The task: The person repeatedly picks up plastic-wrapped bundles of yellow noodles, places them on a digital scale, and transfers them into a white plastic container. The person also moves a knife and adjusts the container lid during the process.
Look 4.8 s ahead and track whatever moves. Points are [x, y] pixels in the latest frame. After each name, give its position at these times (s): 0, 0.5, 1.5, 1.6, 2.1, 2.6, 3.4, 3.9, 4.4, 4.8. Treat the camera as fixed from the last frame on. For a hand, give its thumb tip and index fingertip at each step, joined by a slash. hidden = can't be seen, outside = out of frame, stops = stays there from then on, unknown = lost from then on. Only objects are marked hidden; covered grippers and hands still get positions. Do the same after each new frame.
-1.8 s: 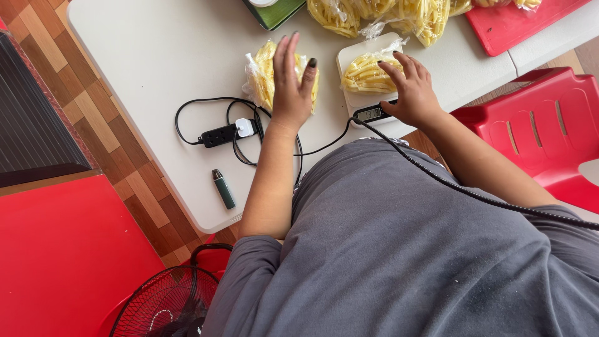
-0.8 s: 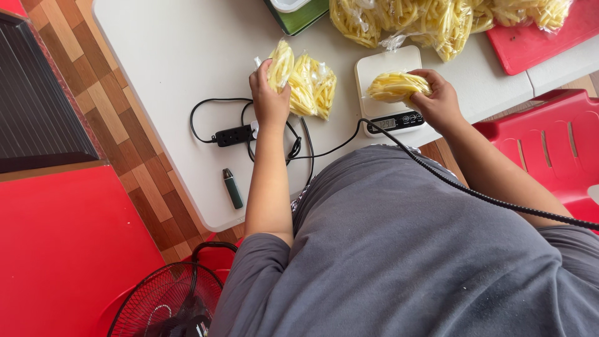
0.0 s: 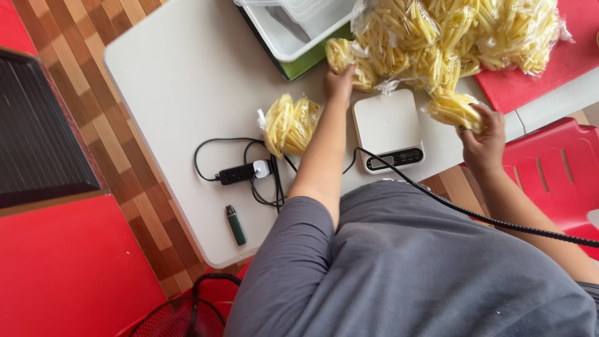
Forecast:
small bag of yellow strips: [455, 110] [429, 109] stops
small bag of yellow strips: [341, 54] [323, 83] [359, 97] [359, 96] [351, 97] [351, 101] [352, 109] [351, 109] [357, 112] [356, 108]
small bag of yellow strips: [278, 124] [278, 124] [199, 72] [202, 71] [204, 78] stops
small bag of yellow strips: hidden hidden [272, 118] [272, 118] [269, 115] [268, 93] [195, 87] stops
small bag of yellow strips: hidden hidden hidden hidden [241, 117] [241, 117] [280, 105] [199, 97] [198, 74] [214, 104]
small bag of yellow strips: hidden hidden hidden hidden hidden hidden hidden [261, 116] [261, 116] [261, 100]
left hand: [354, 69]/[346, 67] [316, 99]/[316, 77] [208, 74]/[199, 62] [207, 72]/[199, 62] [271, 107]/[258, 88] [253, 99]/[245, 75] [296, 115]/[284, 92] [199, 106]/[225, 72] [219, 80]/[191, 75] [270, 101]/[266, 92]
right hand: [461, 129]/[469, 110] [354, 112]/[352, 80] [383, 98]/[365, 78] [381, 97]/[364, 75] [377, 96]/[361, 78] [374, 100]/[356, 80] [375, 110]/[358, 90] [375, 109]/[359, 88] [381, 111]/[363, 92] [382, 116]/[363, 92]

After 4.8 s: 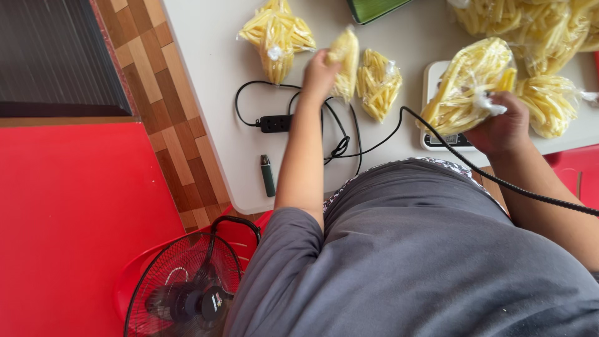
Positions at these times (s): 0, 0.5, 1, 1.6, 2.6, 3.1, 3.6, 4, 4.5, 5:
small bag of yellow strips: [548, 105] [548, 105] [548, 105] [548, 105] [548, 105] [573, 81] [515, 108] [486, 122] stops
small bag of yellow strips: [468, 87] [463, 91] [475, 91] [549, 95] outside outside outside [546, 106] [564, 128] [564, 128]
small bag of yellow strips: [343, 63] [302, 35] [289, 37] [295, 50] hidden hidden hidden hidden hidden hidden
small bag of yellow strips: [378, 84] [378, 84] [378, 84] [376, 84] [302, 77] stops
knotted bag of yellow strips: hidden hidden hidden hidden hidden hidden [473, 13] [465, 4] outside [568, 87]
plump bag of yellow strips: hidden hidden hidden hidden hidden hidden hidden hidden [463, 28] [450, 23]
left hand: [340, 66]/[334, 55] [293, 31]/[288, 16] [276, 33]/[281, 9] [380, 96]/[351, 64] [498, 105]/[528, 85] [533, 103]/[552, 81] [515, 108]/[519, 99] [469, 48]/[481, 26] outside [440, 30]/[424, 16]
right hand: [488, 101]/[466, 69] [478, 114]/[463, 86] [487, 117]/[469, 84] [571, 105]/[552, 72] outside outside outside [544, 121]/[554, 89] [563, 80]/[582, 48] [575, 90]/[568, 77]

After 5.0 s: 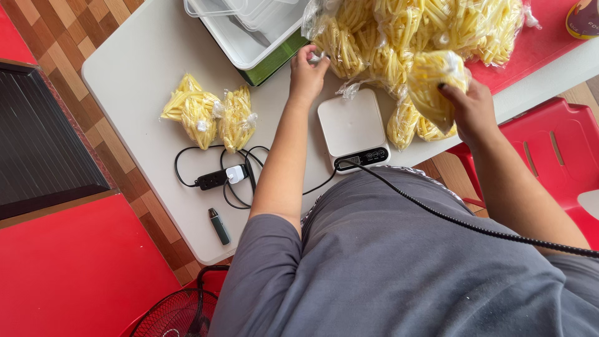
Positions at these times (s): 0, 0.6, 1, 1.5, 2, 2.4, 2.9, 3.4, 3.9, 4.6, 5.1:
plump bag of yellow strips: [339, 47] [322, 56] [361, 77] [428, 74] [428, 75] [424, 71] hidden hidden hidden hidden hidden
long bag of yellow strips: hidden hidden hidden hidden [356, 1] [356, 1] [340, 22] [359, 54] [406, 71] [381, 119] [381, 119]
crumpled white plastic bag: hidden hidden [324, 37] [326, 29] [331, 5] [318, 5] [309, 73] [310, 80] [276, 88] [302, 85] [336, 2]
blue plastic bag: hidden hidden hidden hidden hidden hidden hidden hidden [327, 21] [327, 21] [322, 35]
left hand: [330, 55]/[316, 45] [310, 71]/[310, 48] [333, 102]/[334, 62] [325, 48]/[310, 34] [344, 18]/[331, 17] [319, 12]/[307, 4] [295, 94]/[289, 85] [298, 100]/[287, 86] [267, 120]/[262, 103] [297, 89]/[292, 67] [339, 28]/[330, 13]
right hand: [443, 86]/[439, 76] [440, 101]/[445, 75] [361, 85]/[363, 60] [448, 87]/[438, 48] [432, 88]/[437, 60] [420, 64]/[423, 34] [343, 32]/[341, 17] [367, 24]/[342, 26] [384, 82]/[385, 40] [316, 91]/[293, 59] [357, 11]/outside

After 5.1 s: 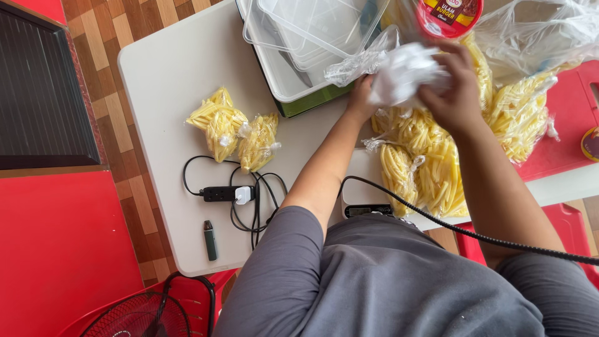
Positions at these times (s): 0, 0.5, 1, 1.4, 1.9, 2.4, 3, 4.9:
crumpled white plastic bag: [404, 73] [355, 88] [427, 97] [385, 188] [330, 191] [315, 198] hidden hidden
crumpled clear plastic bag: [360, 62] [377, 64] [394, 58] [362, 108] [315, 169] [316, 150] hidden hidden
blue plastic bag: [379, 95] [371, 106] [363, 117] [326, 155] [347, 158] [338, 181] [322, 180] hidden
left hand: [388, 84]/[382, 68] [373, 84]/[370, 71] [344, 130]/[351, 120] [330, 165]/[324, 143] [334, 197]/[333, 176] [331, 214]/[327, 191] [328, 236]/[341, 211] [482, 97]/[460, 52]
right hand: [422, 86]/[424, 60] [378, 90]/[376, 69] [458, 66]/[452, 58] [375, 156]/[354, 140] [341, 196]/[337, 169] [332, 211]/[328, 201] [344, 208]/[343, 202] [541, 107]/[541, 95]

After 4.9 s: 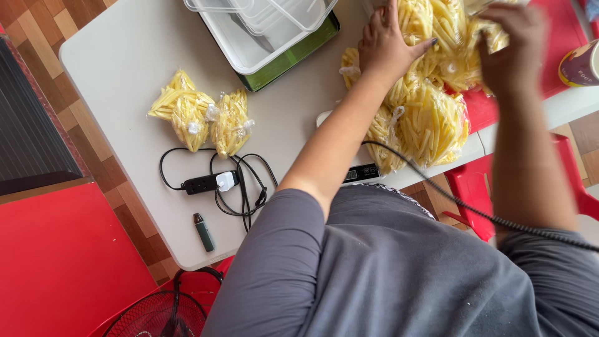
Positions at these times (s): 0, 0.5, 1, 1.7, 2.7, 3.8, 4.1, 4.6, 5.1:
medium bag of yellow strips: [416, 23] [382, 77] [320, 133] [313, 140] [332, 130] [348, 135] [347, 134] [343, 146] [351, 164]
large bag of yellow strips: hidden [452, 51] [447, 41] [463, 70] [432, 118] [409, 117] [399, 118] [363, 133] [362, 135]
clear bag of yellow strips: hidden [491, 90] [491, 90] [491, 90] [491, 90] [491, 90] [491, 90] [491, 90] [545, 55]
left hand: [420, 44]/outside [350, 107]/[352, 66] [319, 137]/[318, 123] [307, 161]/[306, 127] [329, 143]/[330, 116] [336, 134]/[344, 131] [337, 139]/[341, 127] [341, 144]/[333, 127] [344, 150]/[330, 130]
right hand: [472, 45]/[468, 31] [383, 104]/[403, 61] [427, 51]/[453, 14] [515, 66]/[469, 49] [437, 148]/[428, 112] [433, 129]/[410, 104] [422, 139]/[398, 111] [390, 116]/[394, 91] [541, 58]/[552, 20]

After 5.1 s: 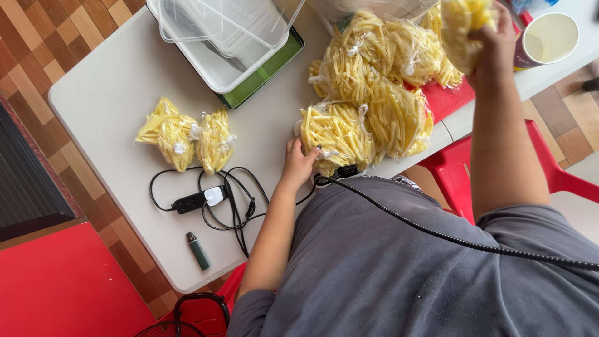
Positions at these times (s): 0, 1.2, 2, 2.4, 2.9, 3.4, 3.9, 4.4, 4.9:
clear bag of yellow strips: [465, 30] [460, 51] [503, 19] [468, 48] [466, 71] [434, 66] [434, 66] hidden hidden
clear plastic container: [239, 28] [239, 28] [239, 28] [239, 28] [239, 28] [239, 28] [210, 26] [114, 87] outside
clear plastic lid: [225, 19] [225, 19] [225, 19] [225, 19] [225, 19] [225, 19] [225, 19] outside outside
left hand: [318, 148]/[303, 132] [337, 143]/[323, 119] [335, 141]/[320, 116] [331, 142]/[320, 116] [243, 90]/[222, 72] [212, 85]/[193, 80] [197, 68]/[175, 56] [101, 120]/[83, 108] [183, 39]/[174, 20]
right hand: [471, 36]/[473, 3] [451, 46]/[481, 22] [549, 14]/outside [473, 47]/[466, 21] [473, 56]/[483, 54] [261, 63]/[232, 18] [231, 63]/[215, 53] outside outside

